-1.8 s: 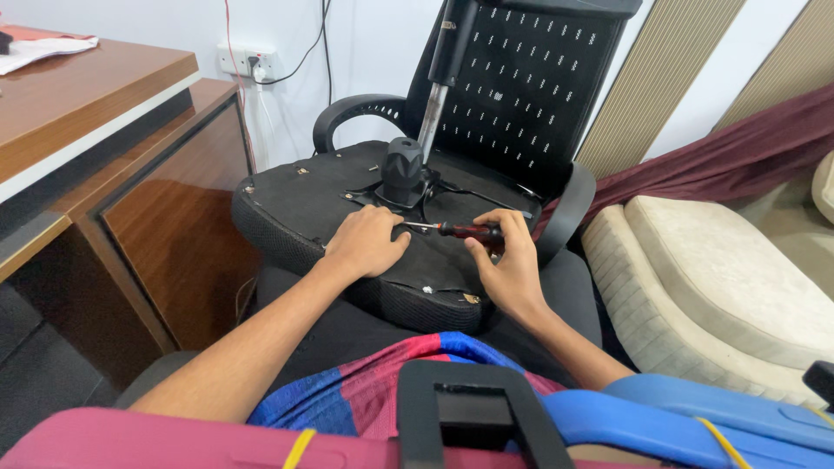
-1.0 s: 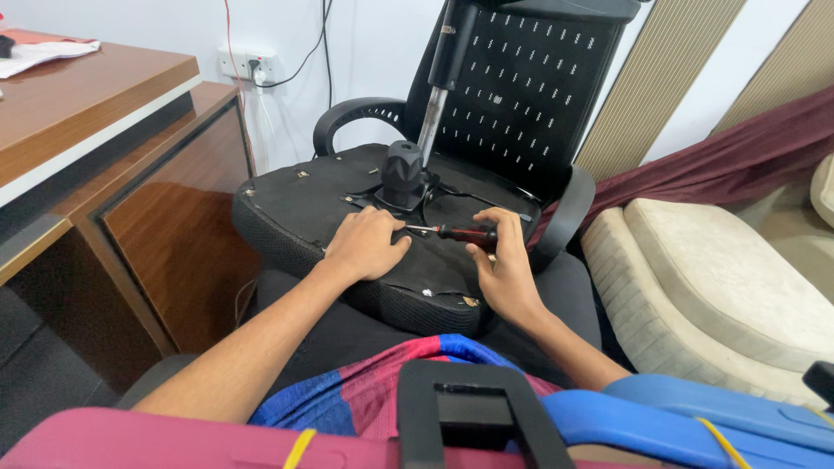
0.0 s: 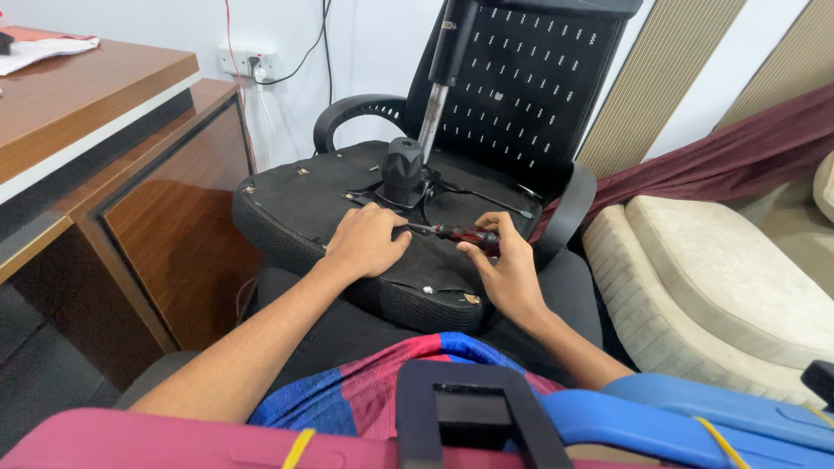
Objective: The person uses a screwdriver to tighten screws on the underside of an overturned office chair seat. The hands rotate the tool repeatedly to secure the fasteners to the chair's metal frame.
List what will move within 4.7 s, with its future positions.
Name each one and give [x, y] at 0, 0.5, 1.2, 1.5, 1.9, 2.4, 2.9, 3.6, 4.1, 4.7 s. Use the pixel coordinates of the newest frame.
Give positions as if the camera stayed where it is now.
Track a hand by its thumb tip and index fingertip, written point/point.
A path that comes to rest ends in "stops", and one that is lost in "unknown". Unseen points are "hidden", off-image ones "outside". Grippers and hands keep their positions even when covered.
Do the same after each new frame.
right hand: [462, 246]/[482, 224] [460, 251]/[476, 216] [467, 253]/[466, 227] [458, 251]/[474, 224] [463, 258]/[466, 221] [456, 254]/[473, 214] [454, 256]/[473, 232] [454, 259]/[467, 236] [455, 257]/[464, 231] [459, 257]/[467, 224]

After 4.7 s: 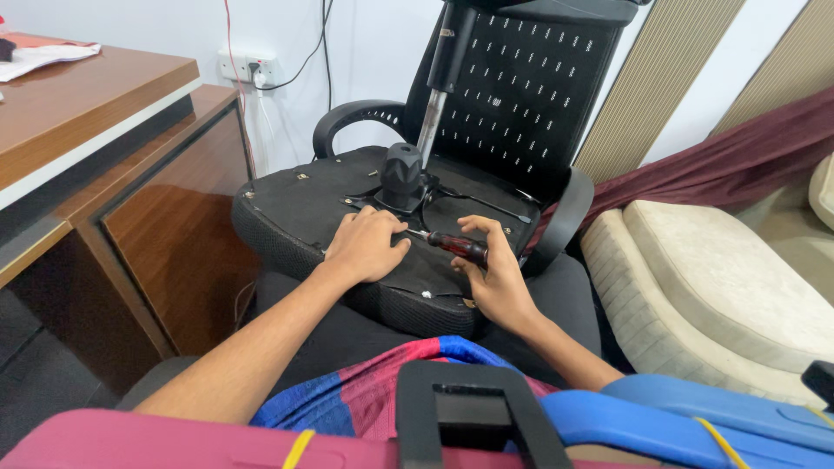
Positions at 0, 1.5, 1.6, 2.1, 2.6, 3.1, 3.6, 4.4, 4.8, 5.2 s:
red and black screwdriver: [450, 242] [453, 238] [453, 239] [453, 239] [452, 240] [453, 240] [505, 227] [523, 227] [520, 227] [495, 225]
black office chair with overturned seat: [404, 214] [404, 214] [404, 214] [404, 214] [404, 214] [404, 214] [404, 212] [400, 211] [395, 207] [390, 202]
left hand: [407, 244]/[404, 227] [406, 242]/[404, 225] [407, 241]/[406, 224] [409, 242]/[404, 226] [409, 242]/[404, 225] [410, 246]/[404, 225] [471, 287]/[447, 238] [423, 325]/[455, 272] [380, 308]/[425, 263] [352, 298]/[400, 255]
right hand: [459, 260]/[466, 228] [464, 257]/[478, 217] [463, 252]/[477, 213] [460, 250]/[468, 233] [458, 255]/[469, 233] [455, 256]/[464, 230] [521, 210]/[534, 206] [551, 209]/[567, 205] [545, 205]/[563, 198] [510, 212]/[529, 195]

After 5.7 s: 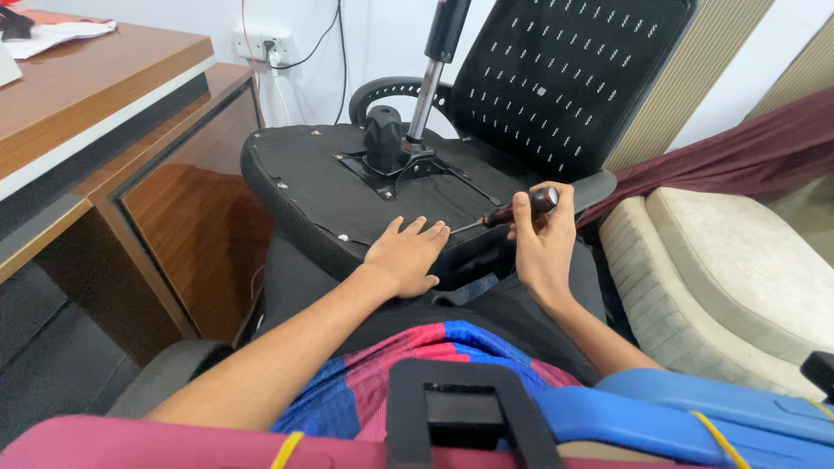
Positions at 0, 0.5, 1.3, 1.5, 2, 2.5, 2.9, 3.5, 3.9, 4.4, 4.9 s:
left hand: [433, 283]/[444, 227] [435, 273]/[442, 225] [423, 265]/[447, 221] [422, 266]/[446, 221] [423, 263]/[445, 221] [422, 266]/[442, 221] [419, 259]/[441, 220] [421, 258]/[443, 217] [422, 264]/[442, 218] [422, 258]/[443, 217] [419, 268]/[447, 214]
right hand: [517, 195]/[533, 194] [524, 206]/[538, 186] [524, 203]/[537, 186] [526, 193]/[533, 199] [524, 202]/[542, 187] [517, 198]/[526, 205] [526, 211]/[536, 196] [524, 202]/[540, 189] [525, 204]/[525, 202] [531, 203]/[548, 183] [523, 199]/[529, 189]

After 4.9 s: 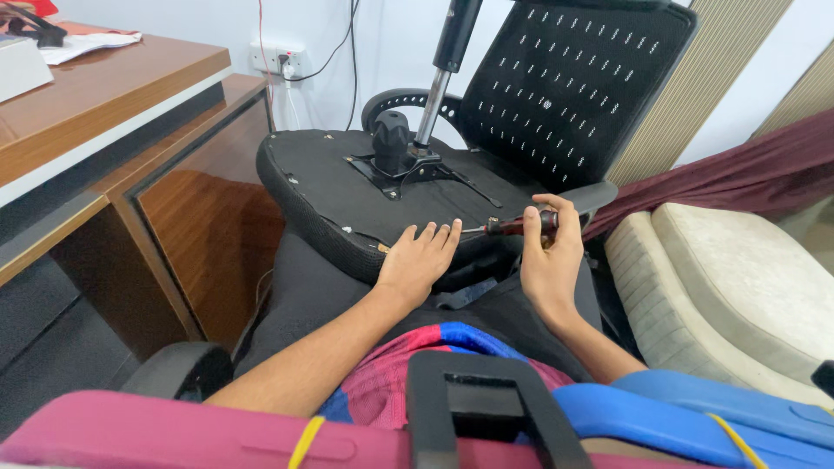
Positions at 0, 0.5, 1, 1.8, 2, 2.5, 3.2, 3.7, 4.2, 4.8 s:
right hand: [531, 211]/[537, 201] [531, 208]/[533, 213] [532, 218]/[543, 200] [520, 216]/[528, 216] [518, 214]/[528, 211] [527, 215]/[532, 210] [525, 220]/[529, 216] [532, 221]/[546, 195] [528, 213]/[533, 208] [523, 214]/[531, 214]

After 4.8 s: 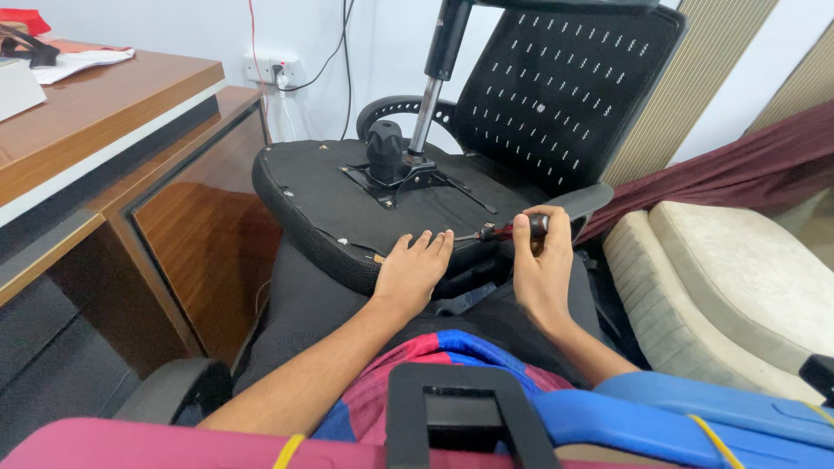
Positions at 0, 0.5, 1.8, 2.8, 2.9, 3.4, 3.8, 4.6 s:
right hand: [520, 217]/[528, 216] [511, 228]/[524, 206] [523, 220]/[540, 196] [515, 228]/[528, 205] [510, 229]/[521, 214] [520, 224]/[541, 196] [522, 211]/[531, 216] [519, 214]/[526, 221]

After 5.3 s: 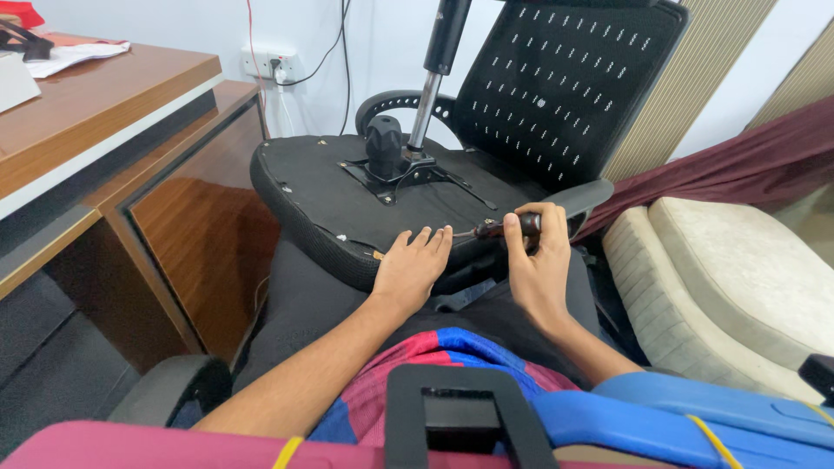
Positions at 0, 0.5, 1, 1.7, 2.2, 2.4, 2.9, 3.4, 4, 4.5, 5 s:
red and black screwdriver: [498, 229] [499, 231] [500, 229] [500, 225] [500, 227] [502, 223] [502, 226] [544, 210] [564, 213] [554, 217] [531, 217]
left hand: [427, 273]/[448, 226] [427, 274]/[447, 231] [427, 276]/[446, 231] [425, 274]/[445, 231] [426, 274]/[446, 229] [427, 272]/[447, 229] [427, 274]/[448, 229] [466, 273]/[458, 226] [527, 279]/[504, 223] [522, 300]/[497, 239] [499, 300]/[477, 247]
right hand: [508, 217]/[519, 216] [509, 233]/[521, 205] [512, 222]/[532, 197] [512, 219]/[535, 195] [512, 216]/[525, 208] [512, 218]/[536, 193] [513, 216]/[524, 211] [570, 203]/[591, 189] [588, 213]/[606, 207] [573, 211]/[591, 200] [545, 209]/[564, 195]

